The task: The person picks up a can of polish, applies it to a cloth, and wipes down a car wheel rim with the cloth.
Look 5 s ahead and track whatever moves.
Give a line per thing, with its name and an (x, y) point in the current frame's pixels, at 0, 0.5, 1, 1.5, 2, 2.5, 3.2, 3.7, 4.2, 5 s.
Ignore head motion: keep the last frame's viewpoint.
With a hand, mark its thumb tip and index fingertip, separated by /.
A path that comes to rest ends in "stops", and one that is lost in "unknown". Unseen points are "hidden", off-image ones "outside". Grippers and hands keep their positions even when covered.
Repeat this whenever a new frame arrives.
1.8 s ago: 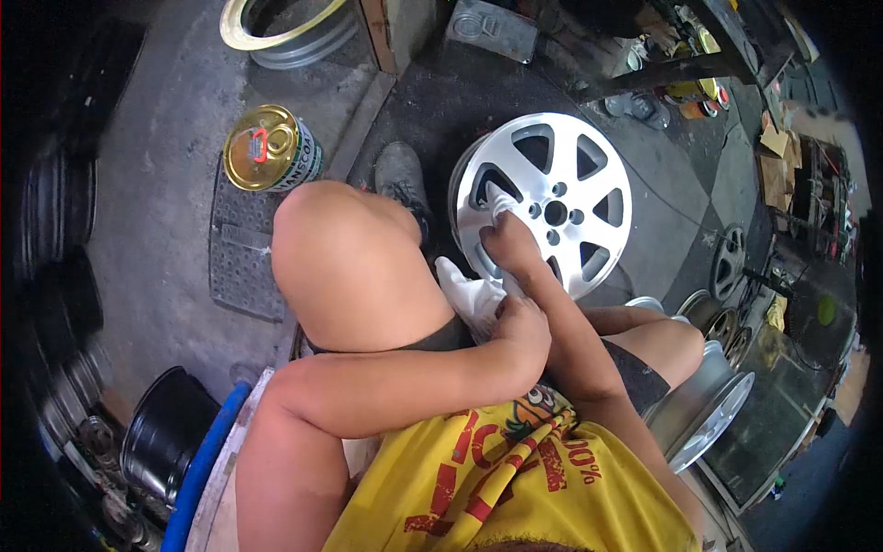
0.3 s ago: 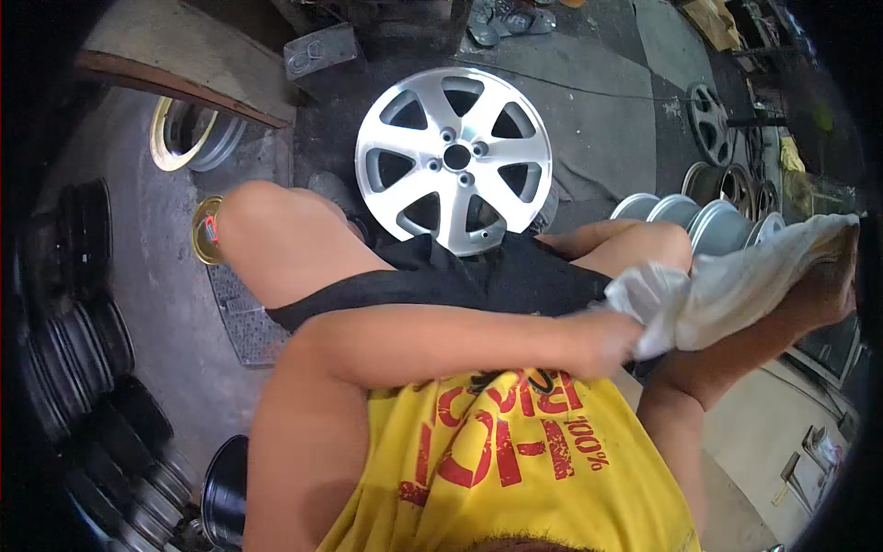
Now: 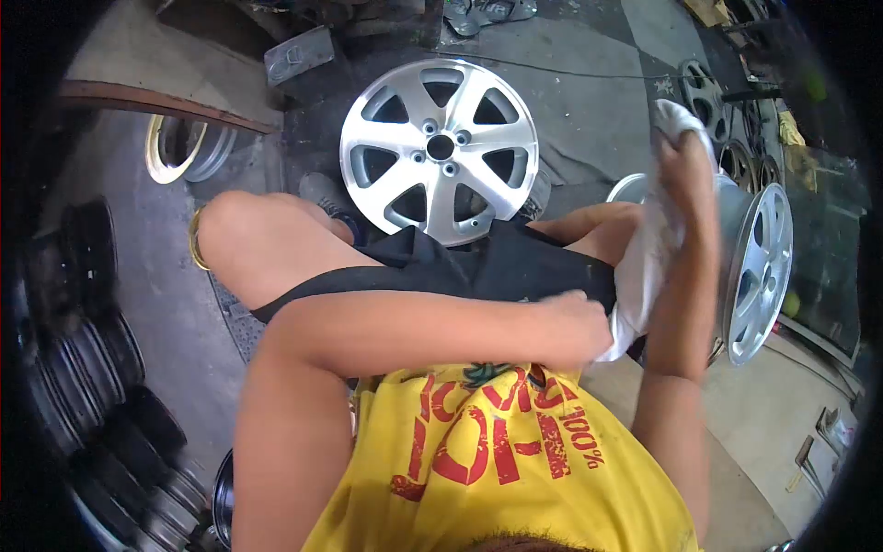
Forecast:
silver seven-spoke alloy wheel rim: (440, 148) (439, 148) (441, 149) (443, 149) (432, 148) (426, 146) (420, 141) (410, 144) stops
white polishing cloth: (651, 248) (572, 236) (548, 219) (540, 206) (541, 218) (536, 229) (529, 211) (531, 190) (566, 211) (517, 218)
left hand: (578, 355)/(579, 348) (360, 106)/(342, 106) (342, 145)/(317, 159) (357, 155)/(350, 174) (324, 109)/(313, 124) (338, 130)/(330, 147) (341, 144)/(333, 168) (437, 71)/(432, 49) (548, 249)/(536, 198) (493, 253)/(501, 221)
right hand: (660, 125)/(663, 109) (558, 125)/(566, 136) (547, 92)/(560, 113) (524, 87)/(530, 113) (566, 104)/(546, 123) (540, 111)/(529, 139) (522, 94)/(532, 122) (554, 84)/(535, 88) (552, 83)/(568, 92) (488, 136)/(477, 147)

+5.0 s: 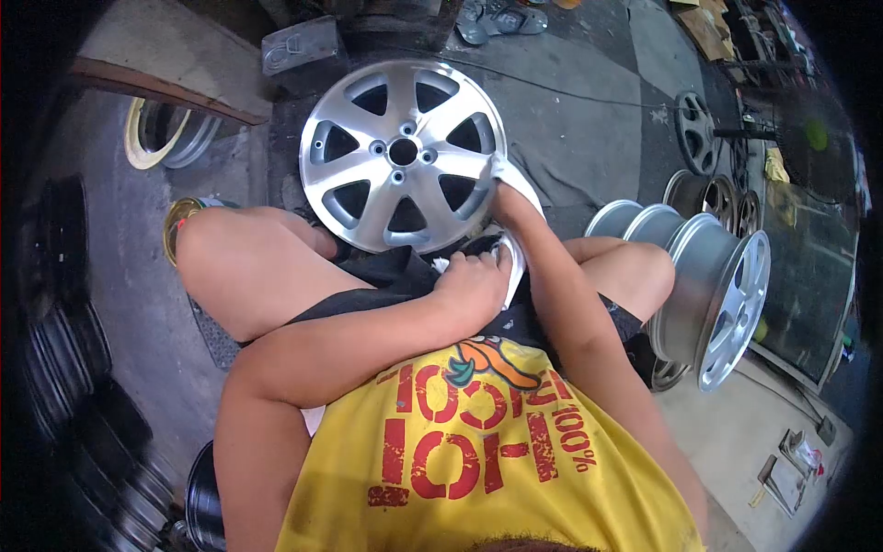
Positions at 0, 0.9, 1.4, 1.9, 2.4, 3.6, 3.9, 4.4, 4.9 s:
white polishing cloth: (513, 248) (515, 255) (510, 254) (509, 258) (502, 267) (509, 255) (504, 260) (512, 256) (518, 237)
left hand: (488, 285)/(498, 253) (490, 282)/(503, 251) (485, 281)/(497, 248) (487, 279)/(498, 248) (490, 287)/(498, 254) (493, 277)/(500, 245) (490, 277)/(499, 246) (495, 276)/(507, 245) (497, 254)/(509, 220)
right hand: (491, 159)/(476, 167) (491, 169)/(482, 174) (491, 165)/(486, 170) (488, 171)/(480, 170) (493, 197)/(487, 177) (495, 190)/(491, 162) (487, 196)/(484, 174) (495, 191)/(489, 175) (499, 161)/(494, 153)

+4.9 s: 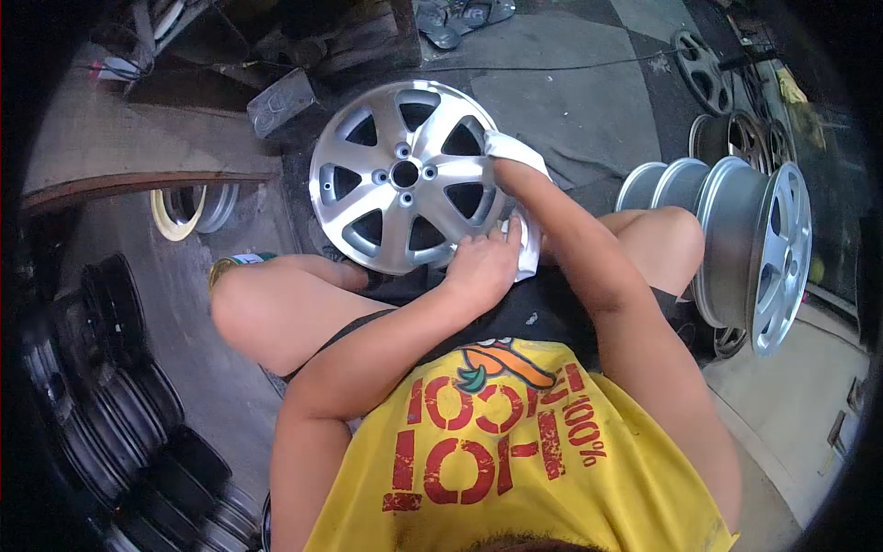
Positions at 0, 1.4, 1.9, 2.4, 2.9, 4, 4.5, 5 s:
white polishing cloth: (528, 232) (527, 217) (527, 219) (491, 168) (499, 182) (529, 214) (542, 262) (533, 269)
left hand: (504, 255)/(509, 219) (506, 259)/(509, 222) (505, 258)/(508, 223) (512, 259)/(510, 227) (517, 261)/(517, 222) (508, 291)/(530, 234) (519, 336)/(550, 310) (520, 351)/(548, 332)
right hand: (496, 159)/(490, 152) (488, 166)/(486, 155) (492, 165)/(489, 156) (415, 154)/(428, 151) (460, 163)/(465, 146) (485, 138)/(497, 133) (518, 176)/(533, 168) (498, 197)/(514, 186)

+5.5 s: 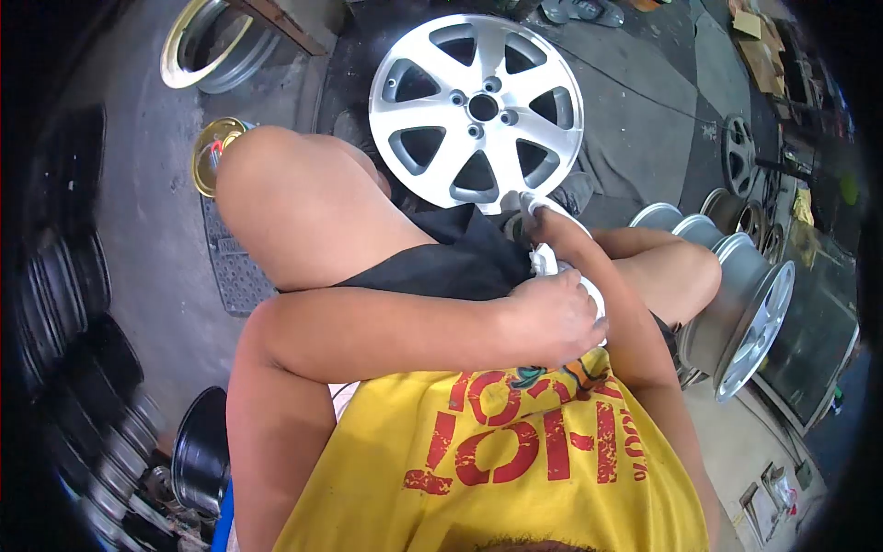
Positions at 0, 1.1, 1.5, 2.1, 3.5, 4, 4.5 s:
white polishing cloth: (555, 265) (536, 231) (539, 231) (541, 230) (543, 254) (503, 251) (492, 256)
left hand: (565, 339)/(595, 318) (537, 299)/(554, 272) (540, 300)/(552, 274) (541, 295)/(554, 270) (566, 315)/(581, 301) (545, 308)/(553, 292) (540, 311)/(541, 292)
right hand: (527, 233)/(509, 208) (519, 166)/(528, 158) (521, 170)/(526, 158) (518, 171)/(526, 163) (535, 230)/(525, 205) (493, 235)/(481, 213) (484, 236)/(473, 217)

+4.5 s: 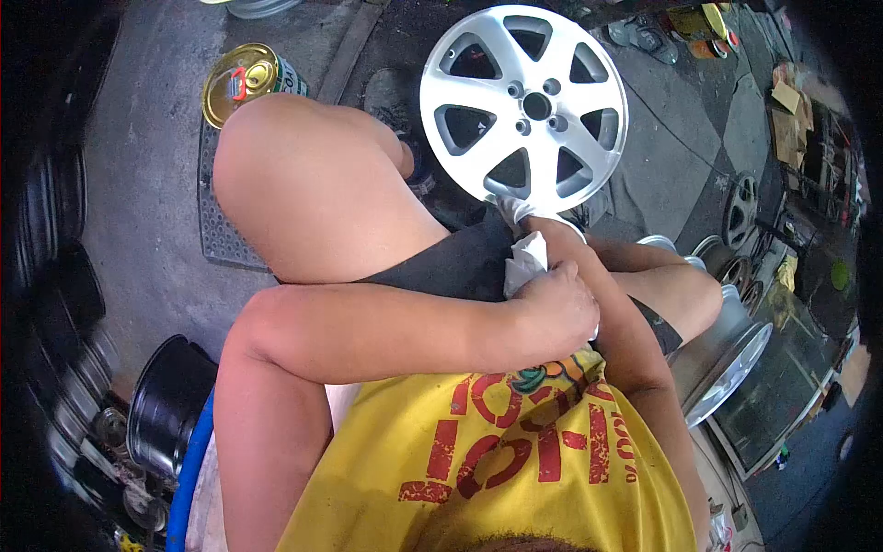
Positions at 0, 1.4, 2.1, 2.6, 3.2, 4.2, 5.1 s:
white polishing cloth: (527, 258) (708, 380) (705, 356) (683, 298) (712, 271) (515, 249) (618, 173)
left hand: (570, 323)/(572, 304) (686, 430)/(764, 340) (689, 347)/(690, 331) (707, 292)/(714, 259) (630, 369)/(659, 312) (542, 308)/(542, 287) (617, 209)/(624, 196)
right hand: (518, 235)/(509, 212) (738, 423)/(741, 377) (712, 399)/(697, 336) (687, 374)/(669, 322) (783, 210)/(759, 164) (475, 184)/(468, 159) (621, 119)/(614, 101)

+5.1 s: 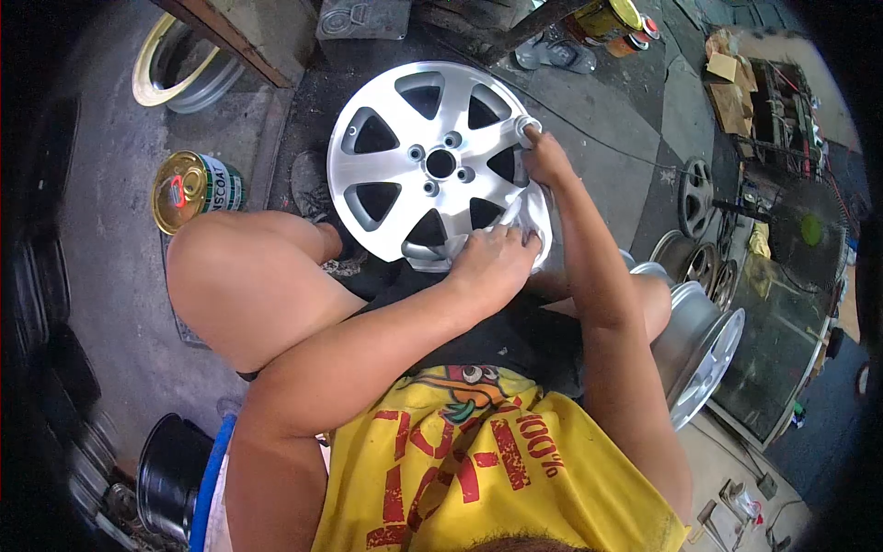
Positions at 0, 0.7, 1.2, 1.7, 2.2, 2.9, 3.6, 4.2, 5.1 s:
white polishing cloth: (526, 215) (527, 208) (525, 209) (528, 209) (526, 209) (524, 210) (522, 210) (546, 231) (559, 357)
left hand: (517, 260)/(524, 244) (525, 257)/(532, 237) (524, 261)/(532, 240) (524, 262)/(532, 240) (523, 261)/(529, 240) (521, 261)/(526, 242) (522, 267)/(528, 244) (543, 302)/(552, 293) (589, 441)/(608, 427)
right hand: (528, 153)/(521, 135) (532, 150)/(520, 129) (533, 151)/(521, 129) (535, 147)/(522, 127) (534, 149)/(523, 127) (534, 145)/(523, 128) (536, 148)/(525, 128) (551, 162)/(560, 134) (616, 417)/(636, 346)

